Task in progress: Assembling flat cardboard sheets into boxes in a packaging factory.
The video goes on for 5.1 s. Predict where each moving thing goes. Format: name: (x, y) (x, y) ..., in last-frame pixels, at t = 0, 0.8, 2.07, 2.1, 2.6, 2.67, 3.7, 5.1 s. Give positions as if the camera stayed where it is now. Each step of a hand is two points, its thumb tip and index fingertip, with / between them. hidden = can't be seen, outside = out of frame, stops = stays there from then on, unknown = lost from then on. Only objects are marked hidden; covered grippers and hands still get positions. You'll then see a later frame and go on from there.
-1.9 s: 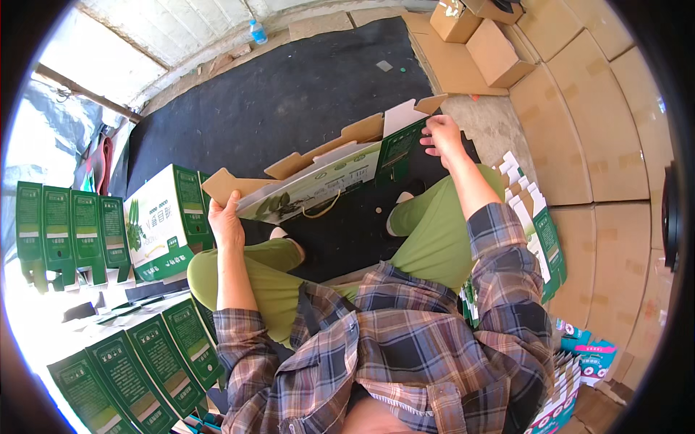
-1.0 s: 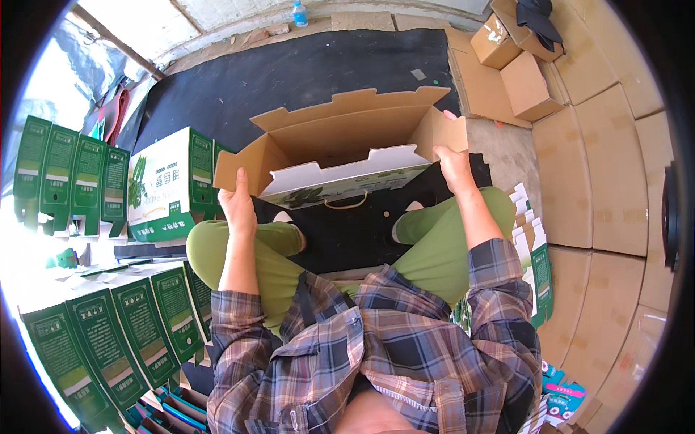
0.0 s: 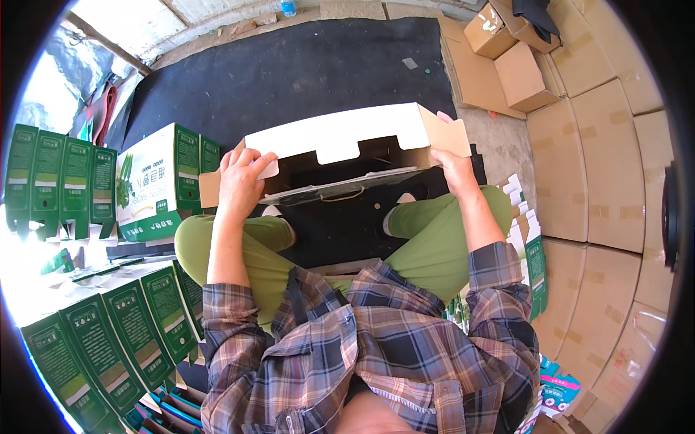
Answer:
green and white cardboard box: (339, 152) (331, 160) (335, 153) (334, 154) (340, 169) (340, 168) (328, 143) (326, 150)
left hand: (259, 174)/(272, 154) (214, 172)/(205, 162) (296, 185)/(289, 158) (286, 178)/(276, 152) (242, 148)/(263, 148) (236, 148)/(256, 145) (237, 146)/(247, 153) (270, 184)/(255, 143)
right hand: (436, 150)/(439, 112) (413, 164)/(411, 131) (400, 159)/(403, 127) (403, 149)/(409, 120) (420, 137)/(412, 143) (423, 131)/(413, 136) (420, 127)/(414, 133) (392, 143)/(397, 121)

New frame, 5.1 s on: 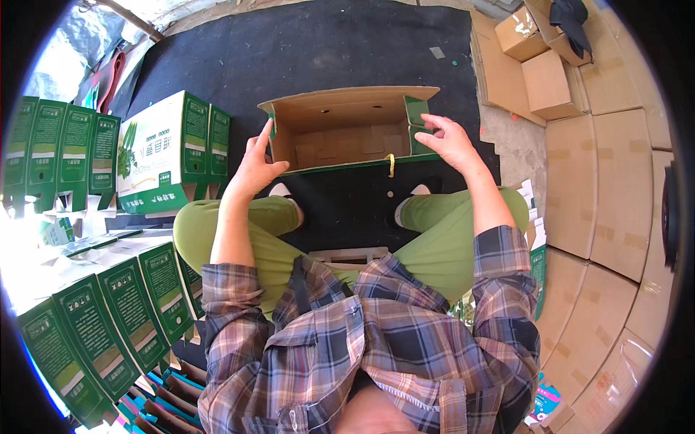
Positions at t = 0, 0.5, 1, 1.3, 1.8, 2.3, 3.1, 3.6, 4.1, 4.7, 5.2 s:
green and white cardboard box: (347, 132) (348, 133) (354, 132) (354, 128) (346, 124) (344, 128) (345, 126) (239, 57) (139, 147) (137, 145) (137, 136)
left hand: (284, 162)/(271, 117) (296, 162)/(277, 118) (302, 155)/(280, 124) (295, 146)/(276, 123) (297, 153)/(295, 124) (298, 163)/(300, 127) (327, 162)/(312, 130) (202, 103)/(208, 101) (128, 184)/(134, 173) (120, 180)/(127, 167) (151, 148)/(141, 139)
right hand: (416, 133)/(423, 111) (401, 164)/(377, 156) (434, 107)/(425, 102) (431, 106)/(419, 111) (404, 154)/(401, 119) (406, 149)/(396, 116) (440, 143)/(435, 113) (461, 137)/(459, 117) (454, 142)/(452, 124) (453, 143)/(450, 125) (464, 131)/(464, 112)

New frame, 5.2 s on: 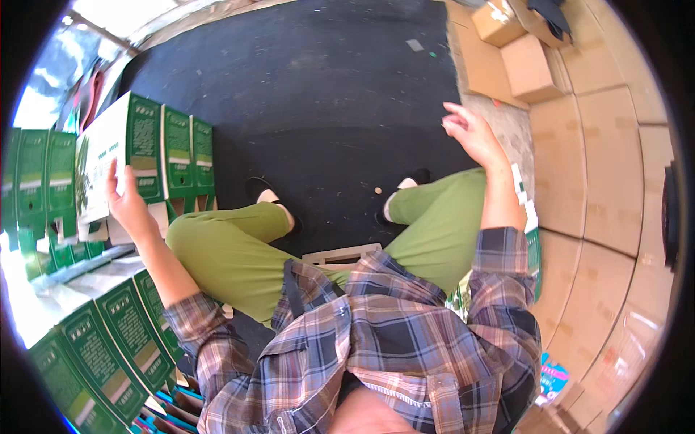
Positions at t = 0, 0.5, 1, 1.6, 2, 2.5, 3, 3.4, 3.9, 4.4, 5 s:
green and white cardboard box: hidden (511, 259) (497, 269) (521, 265) (535, 150) (385, 152) (347, 147) (365, 145) (355, 124) (338, 125) (340, 140)
left hand: (130, 170)/(120, 162) (260, 191)/(256, 164) (262, 186)/(262, 161) (266, 186)/(267, 161) (264, 180)/(261, 150) (174, 150)/(167, 131) (229, 142)/(223, 132) (259, 171)/(259, 153) (218, 141)/(215, 123) (201, 140)/(203, 125) (229, 131)/(221, 95)
right hand: (446, 121)/(444, 102) (492, 200)/(490, 198) (456, 270)/(449, 269) (516, 253)/(512, 248) (543, 210)/(535, 198) (489, 120)/(474, 121) (458, 102)/(454, 106) (415, 104)/(473, 82) (447, 110)/(468, 73) (427, 108)/(434, 76) (427, 125)/(426, 116)

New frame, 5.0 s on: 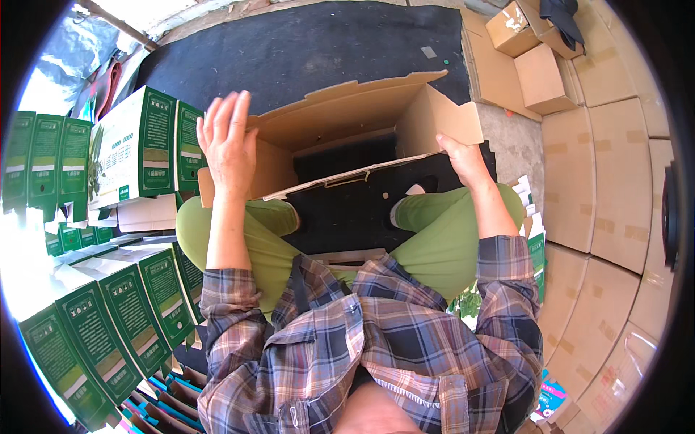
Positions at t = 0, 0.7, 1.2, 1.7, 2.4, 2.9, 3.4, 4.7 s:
green and white cardboard box: (345, 139) (347, 142) (338, 150) (341, 143) (344, 138) (344, 141) (351, 150) (349, 153)
left hand: (244, 127)/(238, 92) (266, 153)/(286, 136) (276, 156)/(273, 138) (258, 203)/(259, 137) (314, 174)/(307, 141) (313, 180)/(311, 152) (244, 136)/(251, 130) (256, 155)/(264, 161)
right hand: (438, 132)/(437, 122) (445, 134)/(446, 116) (429, 159)/(423, 114) (428, 145)/(424, 115) (414, 163)/(406, 117) (413, 165)/(408, 136) (441, 114)/(433, 126) (443, 129)/(434, 148)

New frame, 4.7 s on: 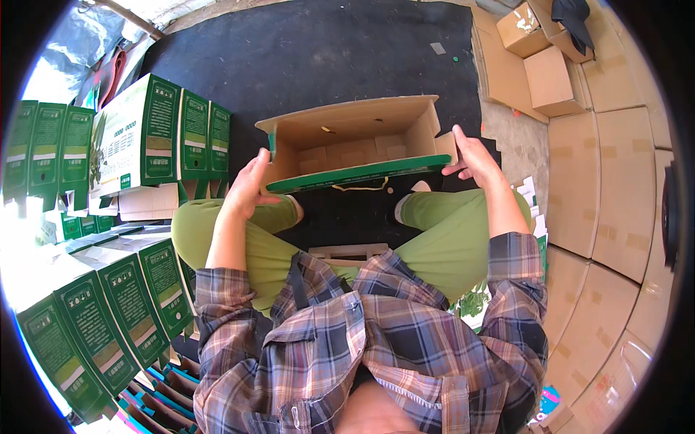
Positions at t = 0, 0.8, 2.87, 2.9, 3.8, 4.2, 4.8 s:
green and white cardboard box: (356, 146) (355, 154) (354, 147) (353, 146) (347, 131) (187, 51) (102, 135)
left hand: (262, 145)/(270, 151) (297, 194)/(268, 142) (310, 189)/(313, 148) (310, 188)/(313, 147) (309, 148)/(303, 146) (120, 136)/(134, 121) (81, 181)/(97, 172)
right hand: (452, 127)/(442, 146) (435, 171)/(432, 134) (420, 171)/(407, 134) (419, 172)/(406, 134) (448, 132)/(452, 107) (443, 137)/(444, 117) (434, 142)/(434, 122)

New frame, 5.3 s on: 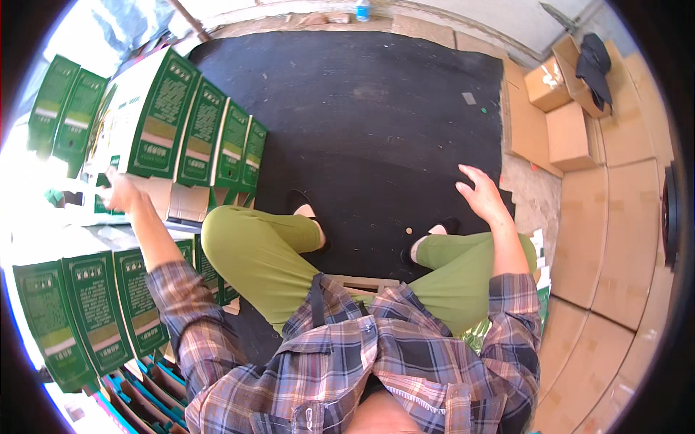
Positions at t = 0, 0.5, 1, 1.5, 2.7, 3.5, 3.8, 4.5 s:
green and white cardboard box: hidden (530, 312) (499, 318) (504, 318) (427, 169) (404, 172) (407, 160) (401, 160)
left hand: (100, 170)/(97, 174) (299, 201)/(302, 175) (300, 199)/(304, 175) (300, 202)/(305, 178) (241, 137)/(243, 131) (306, 177)/(303, 163) (286, 155)/(285, 146) (284, 141)/(290, 98)
right hand: (455, 180)/(458, 161) (540, 214)/(540, 207) (459, 318)/(456, 317) (479, 314)/(473, 306) (518, 156)/(510, 170) (454, 159)/(498, 135) (488, 165)/(505, 131) (484, 183)/(487, 147)

